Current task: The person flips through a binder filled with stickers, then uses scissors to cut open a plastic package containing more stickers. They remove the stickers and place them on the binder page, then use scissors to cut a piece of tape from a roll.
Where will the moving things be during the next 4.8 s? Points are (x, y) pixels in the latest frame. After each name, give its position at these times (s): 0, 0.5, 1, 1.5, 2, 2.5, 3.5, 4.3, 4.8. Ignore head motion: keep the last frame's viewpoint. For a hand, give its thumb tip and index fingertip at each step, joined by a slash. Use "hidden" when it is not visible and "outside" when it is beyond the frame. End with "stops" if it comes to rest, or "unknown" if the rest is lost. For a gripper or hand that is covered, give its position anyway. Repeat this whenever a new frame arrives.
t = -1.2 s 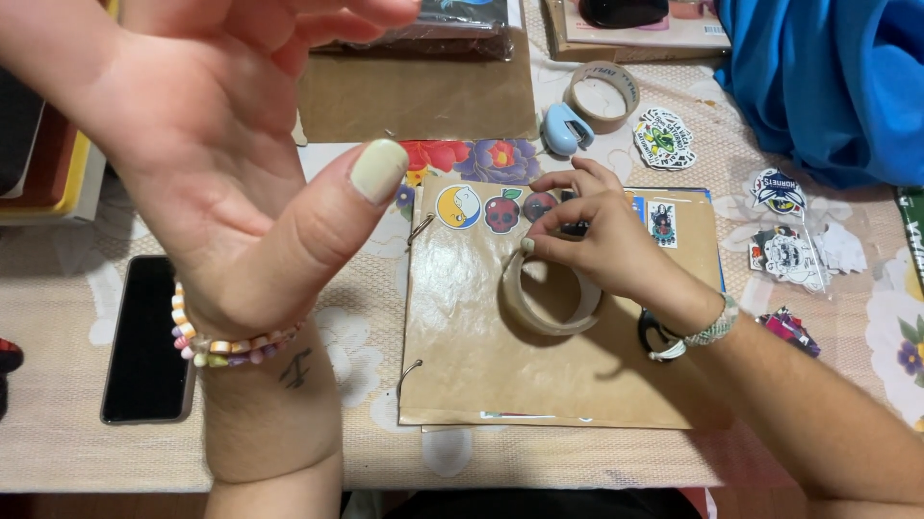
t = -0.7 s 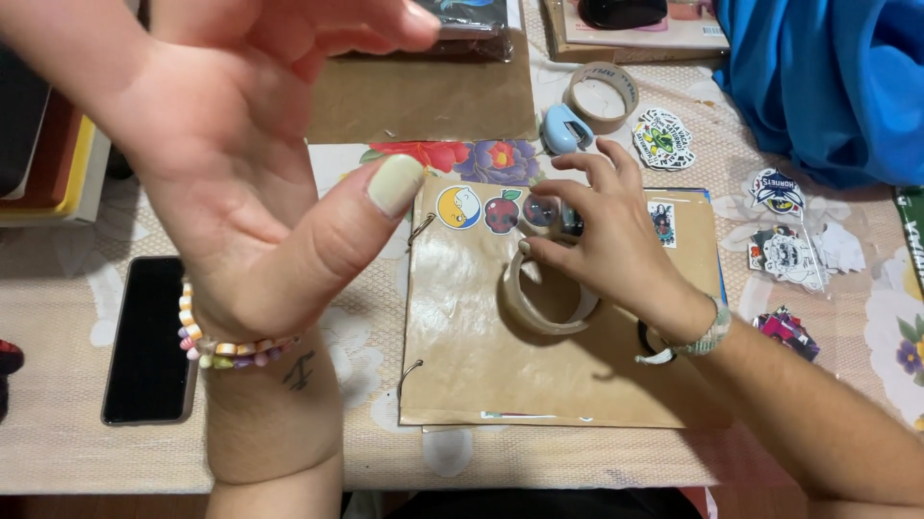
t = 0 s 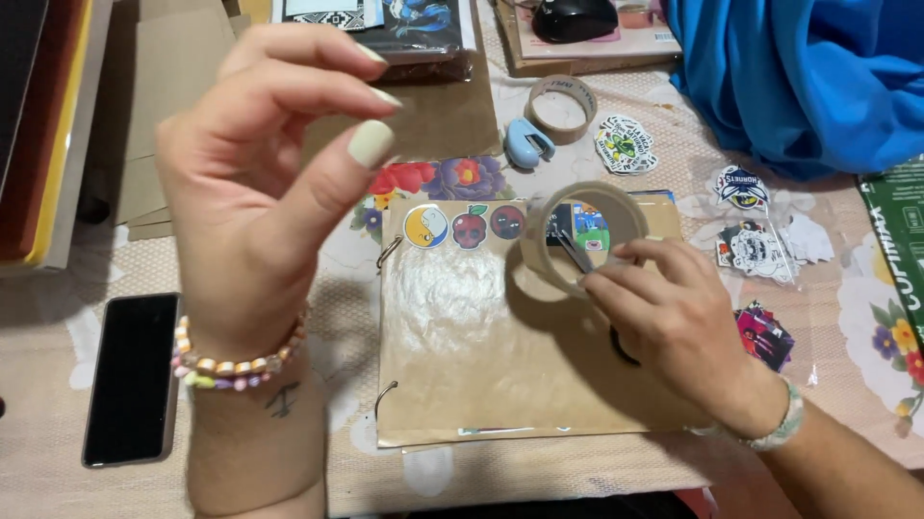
roll of clear packing tape: (585, 238) (453, 129) (457, 134) (465, 141) stops
black-handled scissors: (583, 264) (583, 264) (583, 264) (608, 292) (644, 318) (676, 379) (673, 383) (648, 313) (648, 313)
small piece of clear tape: hidden hidden (499, 180) (554, 222) (580, 259) (576, 298) (578, 317) (603, 265) (595, 242)
left hand: (381, 128)/(382, 107) (426, 164)/(415, 128) (520, 201)/(525, 161) (547, 250)/(565, 202) (574, 271)/(586, 262) (562, 267)/(597, 305) (565, 287)/(606, 307) (577, 270)/(617, 257) (568, 260)/(602, 227)
right hand: (576, 302)/(587, 280) (473, 173)/(468, 164) (560, 200)/(570, 140) (618, 336)/(614, 300) (656, 369)/(639, 323) (675, 465)/(644, 387) (667, 458)/(632, 386) (654, 286)/(657, 257) (633, 224)/(647, 184)

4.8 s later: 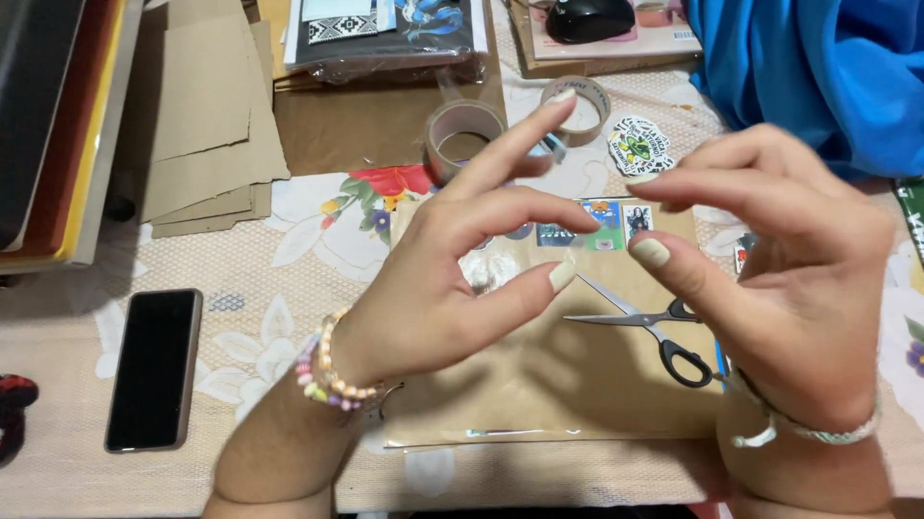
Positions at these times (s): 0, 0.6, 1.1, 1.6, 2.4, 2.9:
small piece of clear tape: (583, 248) (606, 235) (624, 234) (615, 268) (611, 283) (600, 296)
left hand: (556, 267)/(591, 233) (547, 267)/(588, 233) (558, 254)/(592, 208) (588, 418)/(597, 317) (586, 279)/(584, 237) (587, 280)/(579, 293)
right hand: (627, 230)/(642, 189) (672, 256)/(630, 246) (650, 238)/(665, 235) (634, 263)/(637, 258) (636, 290)/(636, 279) (598, 306)/(633, 273)

